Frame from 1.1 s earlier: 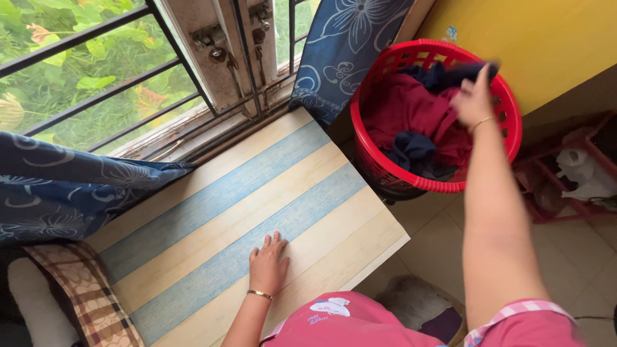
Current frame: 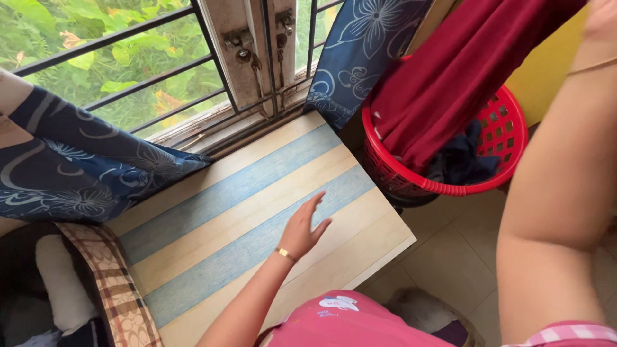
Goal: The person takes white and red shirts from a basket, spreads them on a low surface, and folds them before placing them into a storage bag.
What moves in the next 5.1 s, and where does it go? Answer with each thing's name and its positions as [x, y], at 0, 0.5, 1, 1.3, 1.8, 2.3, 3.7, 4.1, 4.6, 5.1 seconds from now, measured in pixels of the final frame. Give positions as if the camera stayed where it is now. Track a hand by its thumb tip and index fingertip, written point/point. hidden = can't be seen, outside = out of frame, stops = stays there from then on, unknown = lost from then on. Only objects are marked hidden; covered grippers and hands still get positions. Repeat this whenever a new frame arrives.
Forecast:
dark red shirt: hidden [475, 85] [355, 169] [269, 200] [238, 225] [257, 233] [237, 250] [250, 255] [248, 233] [261, 237]
left hand: [330, 221]/[321, 192] [402, 160]/[407, 121] [211, 175]/[221, 166] [180, 212]/[172, 194] [262, 247]/[254, 238] [180, 268]/[196, 262] [256, 250]/[252, 221] [246, 247]/[237, 235] [219, 219]/[220, 203] [234, 225]/[237, 214]

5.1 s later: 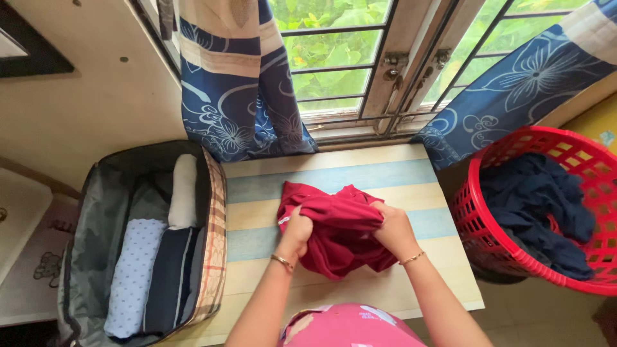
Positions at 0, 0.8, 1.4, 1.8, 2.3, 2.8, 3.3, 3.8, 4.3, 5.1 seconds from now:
dark red shirt: [337, 227] [337, 230] [342, 229] [343, 229] [343, 230] [340, 232] [330, 231] [358, 218] [338, 213] [334, 213]
left hand: [315, 207]/[320, 200] [325, 213]/[329, 207] [318, 217]/[325, 207] [333, 229]/[326, 216] [318, 212]/[332, 203] [317, 218]/[334, 209] [327, 239]/[335, 214] [321, 228]/[318, 204] [290, 197]/[304, 197] [271, 197]/[289, 190]
right hand: [365, 221]/[366, 206] [371, 210]/[364, 203] [368, 216]/[359, 211] [375, 201]/[358, 199] [374, 214]/[358, 198] [365, 199]/[364, 192] [354, 224]/[357, 225] [463, 171]/[450, 169] [409, 174]/[422, 155] [407, 182]/[388, 177]

